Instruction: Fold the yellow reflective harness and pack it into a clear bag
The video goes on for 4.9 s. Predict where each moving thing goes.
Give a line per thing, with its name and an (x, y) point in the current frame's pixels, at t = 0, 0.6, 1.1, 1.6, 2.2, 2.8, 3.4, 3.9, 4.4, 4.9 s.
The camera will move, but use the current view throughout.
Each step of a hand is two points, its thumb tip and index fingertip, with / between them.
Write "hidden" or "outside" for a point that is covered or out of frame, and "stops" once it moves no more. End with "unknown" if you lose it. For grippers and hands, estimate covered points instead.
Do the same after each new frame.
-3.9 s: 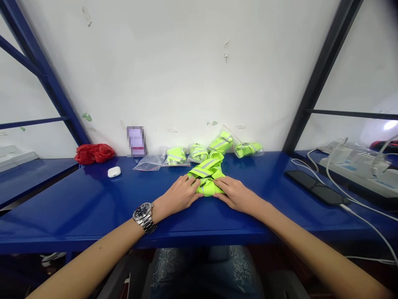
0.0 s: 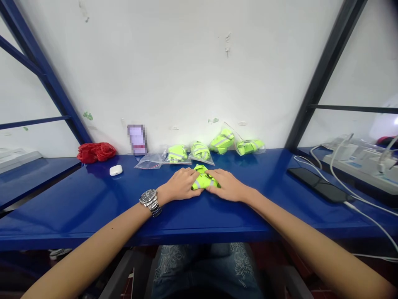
yellow reflective harness: (203, 179) (206, 181) (202, 179) (203, 178) (200, 173) (207, 168) (218, 162) (216, 162) stops
left hand: (204, 190)/(200, 178) (206, 177)/(190, 183) (199, 168)/(202, 171) (204, 187)/(200, 172) (205, 176)/(203, 165) (212, 168)/(205, 156) (205, 153)/(211, 154) (200, 151)/(209, 143) unknown
right hand: (207, 186)/(204, 175) (205, 181)/(215, 184) (204, 171)/(204, 167) (205, 173)/(204, 171) (201, 186)/(201, 165) (208, 168)/(214, 175) (217, 155)/(219, 164) (220, 153)/(216, 158) (217, 158)/(215, 150) (216, 169)/(215, 157)

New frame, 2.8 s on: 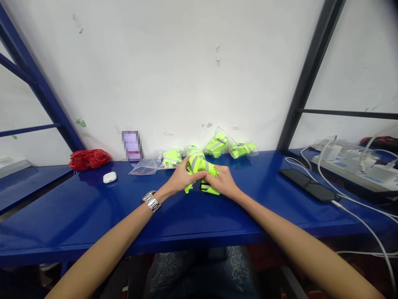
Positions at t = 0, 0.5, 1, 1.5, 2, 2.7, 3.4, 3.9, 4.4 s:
yellow reflective harness: (201, 172) (212, 166) (210, 166) (209, 166) (208, 166) (208, 167) (208, 170) (205, 168) (204, 169)
left hand: (206, 173)/(200, 161) (199, 157)/(205, 159) (194, 156)/(203, 148) unknown
right hand: (202, 173)/(209, 179) (211, 159)/(213, 168) (213, 157)/(210, 162) (210, 163)/(209, 155) (211, 173)/(209, 161) (214, 161)/(213, 157) (211, 169)/(209, 161) (211, 164)/(211, 158) (208, 166)/(209, 160)

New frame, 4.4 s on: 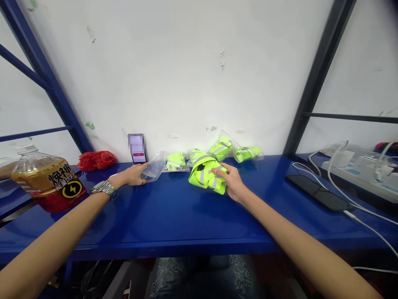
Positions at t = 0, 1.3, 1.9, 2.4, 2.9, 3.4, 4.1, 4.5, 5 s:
yellow reflective harness: (208, 174) (207, 191) (207, 203) (209, 204) (210, 203) (211, 193) (211, 194) (209, 198) (211, 198)
clear plastic bag: (154, 168) (163, 170) (163, 191) (161, 210) (166, 194) (176, 186) (169, 194) (166, 193) (172, 188)
left hand: (147, 181)/(151, 166) (186, 174)/(184, 176) (184, 210)/(191, 186) (197, 222)/(195, 173) (195, 215)/(204, 168) (209, 208)/(205, 163) (203, 211)/(203, 175) (202, 211)/(201, 187) (199, 211)/(204, 191)
right hand: (212, 170)/(212, 164) (206, 182)/(207, 185) (205, 192)/(201, 188) (204, 193)/(198, 187) (203, 193)/(200, 184) (202, 181)/(208, 180) (207, 179)/(212, 177) (207, 186)/(210, 181) (206, 187)/(210, 184)

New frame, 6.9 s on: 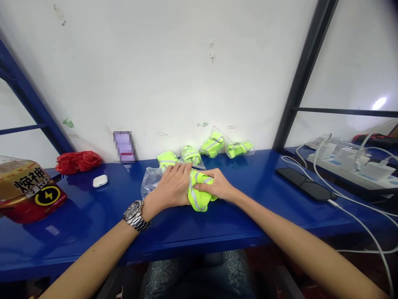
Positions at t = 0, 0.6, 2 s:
yellow reflective harness: (201, 190) (201, 196) (189, 191)
clear plastic bag: (155, 181) (165, 178) (182, 186)
left hand: (197, 198)/(196, 168) (194, 197)/(196, 175) (179, 185)/(174, 187)
right hand: (195, 189)/(193, 185) (196, 195)/(194, 190) (191, 200)/(188, 198)

